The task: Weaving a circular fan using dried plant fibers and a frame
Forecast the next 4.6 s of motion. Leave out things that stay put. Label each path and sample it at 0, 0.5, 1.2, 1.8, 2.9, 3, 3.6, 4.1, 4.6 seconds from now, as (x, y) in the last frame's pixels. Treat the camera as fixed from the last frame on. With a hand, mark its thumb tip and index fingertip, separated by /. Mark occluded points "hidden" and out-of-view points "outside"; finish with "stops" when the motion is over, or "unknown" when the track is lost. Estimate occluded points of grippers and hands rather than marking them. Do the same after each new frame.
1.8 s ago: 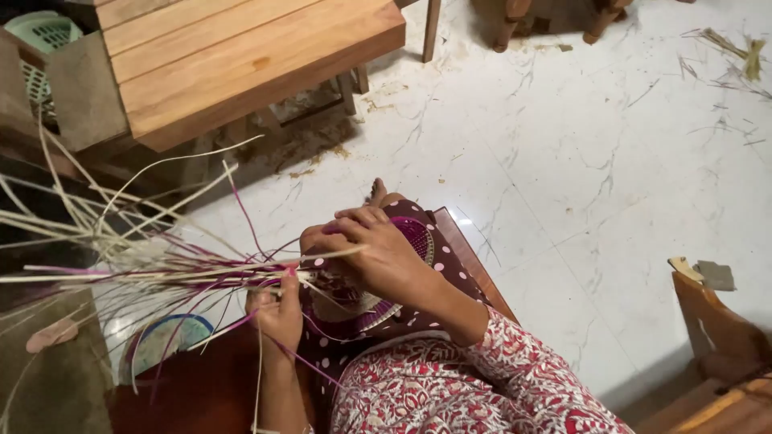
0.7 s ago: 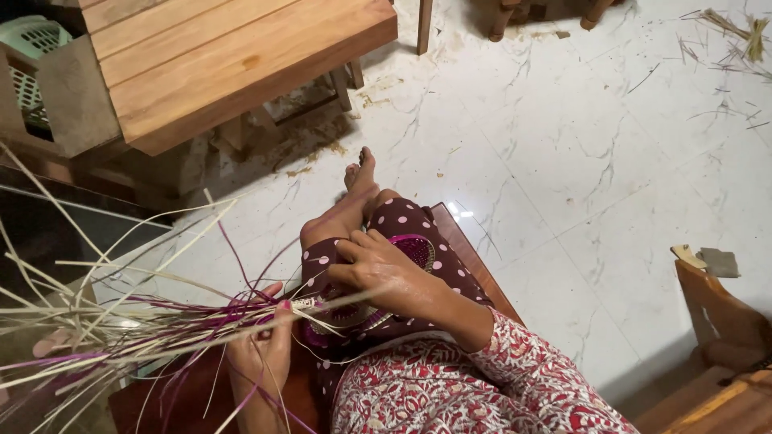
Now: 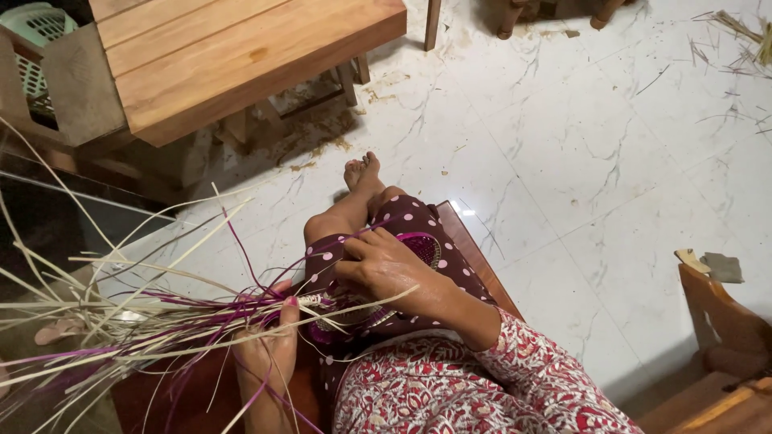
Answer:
purple and cream woven fan with loose fibers: (311, 300) (313, 301) (313, 300) (340, 260) (343, 236) (343, 235) (340, 235) (336, 237) (344, 240)
left hand: (295, 300)/(294, 287) (295, 304)/(294, 288) (298, 299)/(282, 344) (327, 255)/(325, 243) (335, 225)/(332, 235) (334, 225)/(331, 235) (330, 221)/(325, 234) (325, 223)/(326, 241) (327, 235)/(328, 245)
right hand: (346, 276)/(345, 276) (344, 277)/(348, 277) (346, 278)/(349, 278) (376, 277)/(382, 271) (366, 227)/(366, 213) (359, 206)/(350, 178) (360, 282)/(373, 288) (338, 243)/(348, 242) (324, 219)/(316, 216)

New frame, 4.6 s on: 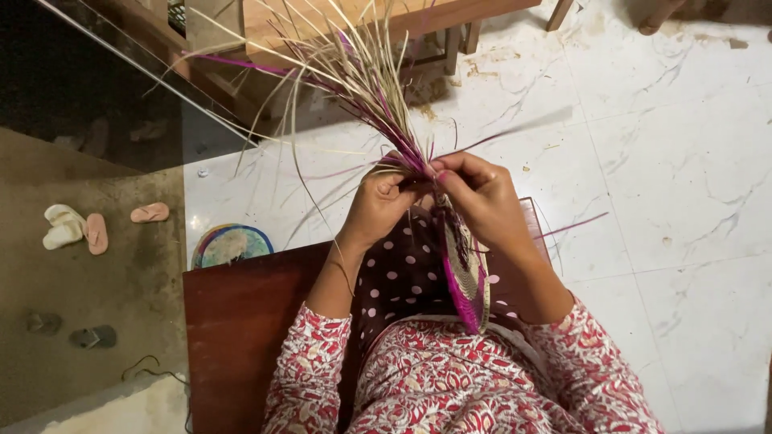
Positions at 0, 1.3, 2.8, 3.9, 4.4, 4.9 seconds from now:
purple and cream woven fan with loose fibers: (443, 203) (431, 204) (426, 213) stops
left hand: (424, 194)/(422, 204) (438, 182)/(431, 200) (416, 190)/(423, 187) (429, 197)/(412, 220) (409, 195)/(416, 185) (413, 193)/(419, 188)
right hand: (432, 176)/(425, 171) (440, 230)/(436, 230) (456, 235)/(455, 234) (435, 171)/(435, 154) (458, 201)/(457, 209) (447, 243)/(443, 244)

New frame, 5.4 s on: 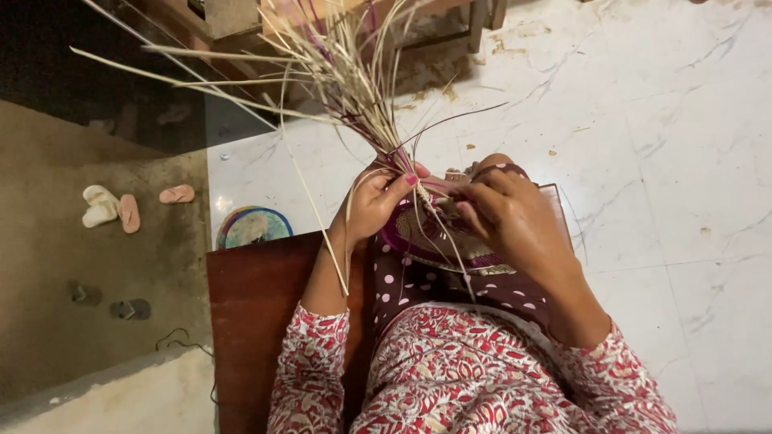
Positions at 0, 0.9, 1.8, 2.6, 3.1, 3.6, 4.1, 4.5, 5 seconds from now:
purple and cream woven fan with loose fibers: (426, 201) (422, 211) (429, 217) (426, 220) (429, 219) (431, 220) (430, 215) (432, 219) (422, 222)
left hand: (418, 181)/(428, 179) (410, 215)/(412, 183) (425, 198)/(427, 214) (417, 207)/(429, 197) (417, 207)/(431, 197) (417, 207)/(428, 204) (423, 203)/(429, 192) (429, 209)/(437, 198) (408, 211)/(419, 195)
right hand: (460, 205)/(460, 196) (471, 232)/(466, 223) (432, 194)/(440, 195) (450, 177)/(453, 189) (453, 178)/(463, 184) (426, 181)/(433, 185) (452, 238)/(453, 238) (450, 214)/(451, 222) (466, 235)/(472, 229)

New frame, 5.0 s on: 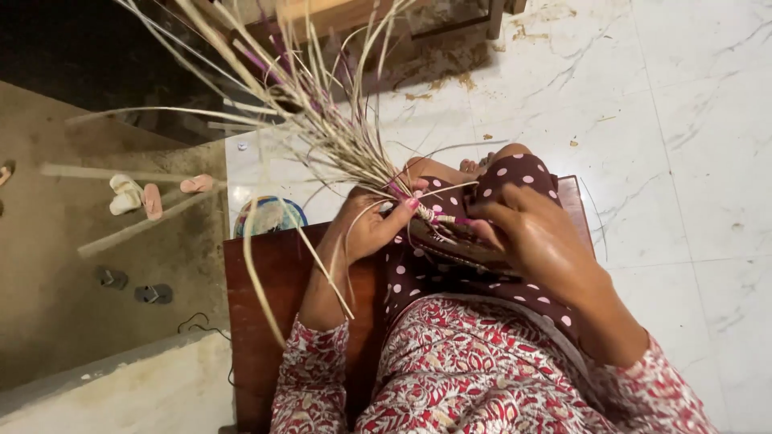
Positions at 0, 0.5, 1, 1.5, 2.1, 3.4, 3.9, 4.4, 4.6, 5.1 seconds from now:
purple and cream woven fan with loose fibers: (428, 215) (439, 190) (430, 174) (426, 177) (427, 173) (437, 179) (437, 181) (436, 176) stops
left hand: (413, 203)/(425, 187) (425, 181)/(417, 177) (412, 158)/(409, 157) (408, 159)/(406, 157) (413, 157)/(409, 161) (423, 166)/(426, 163) (412, 169)/(413, 169) (407, 164)/(405, 165) (425, 167)/(426, 170) (423, 163)/(423, 169)
right hand: (473, 228)/(480, 222) (462, 246)/(467, 240) (440, 222)/(449, 216) (419, 156)/(425, 155) (425, 196)/(431, 197) (437, 135)/(445, 145) (445, 188)/(452, 191) (454, 172)/(443, 170) (436, 141)/(438, 141) (443, 152)/(439, 150)

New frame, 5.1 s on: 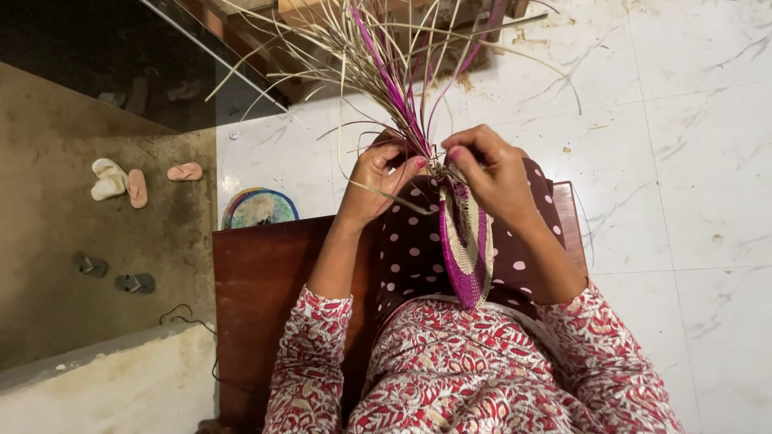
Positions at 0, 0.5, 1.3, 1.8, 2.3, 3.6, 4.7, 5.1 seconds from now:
purple and cream woven fan with loose fibers: (442, 174) (439, 173) (456, 175) (460, 173) (463, 174) (473, 176) (466, 179) (466, 183)
left hand: (428, 161)/(428, 167) (434, 151)/(433, 161) (464, 164)/(454, 170) (466, 155)/(456, 161) (460, 149)/(456, 160) (469, 166)/(470, 182) (472, 164)/(474, 173) (467, 159)/(470, 169)
right hand: (449, 151)/(446, 150) (436, 171)/(446, 158) (457, 166)/(468, 156) (460, 164)/(471, 155) (465, 167)/(476, 154) (488, 134)/(490, 143) (472, 151)/(479, 159) (464, 173)/(468, 178)

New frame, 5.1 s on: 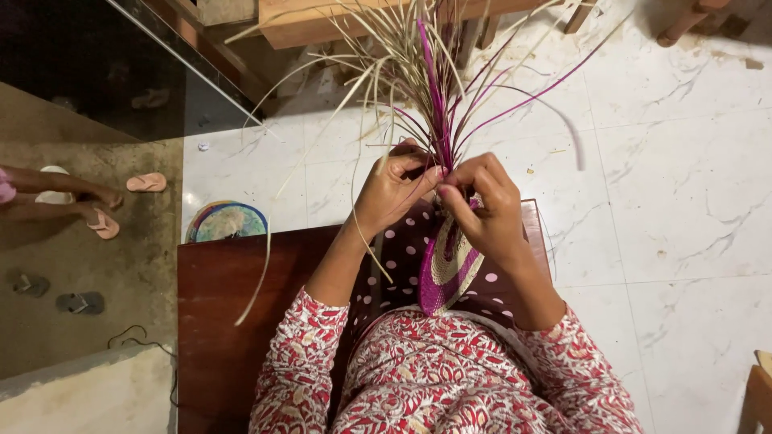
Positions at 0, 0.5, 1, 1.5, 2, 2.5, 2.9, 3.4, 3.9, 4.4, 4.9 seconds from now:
purple and cream woven fan with loose fibers: (445, 193) (446, 191) (440, 194) (438, 202) (438, 201) (428, 196) (432, 199) (432, 205) (426, 201) (426, 197) (421, 204)
left hand: (446, 170)/(449, 180) (443, 174)/(443, 181) (426, 179)/(413, 198) (438, 190)/(427, 205) (425, 183)/(412, 200) (420, 175)/(410, 198) (417, 193)/(423, 185) (424, 191)/(415, 208) (409, 183)/(417, 188) (419, 190)/(403, 212) (414, 209)/(410, 203)
right hand: (443, 183)/(447, 188) (416, 265)/(423, 262) (429, 237)/(432, 244) (442, 184)/(430, 186) (453, 170)/(453, 168) (432, 204)/(439, 196) (431, 182)/(426, 184) (431, 173)/(433, 155) (451, 183)/(453, 197) (439, 192)/(441, 197) (448, 189)/(438, 178)

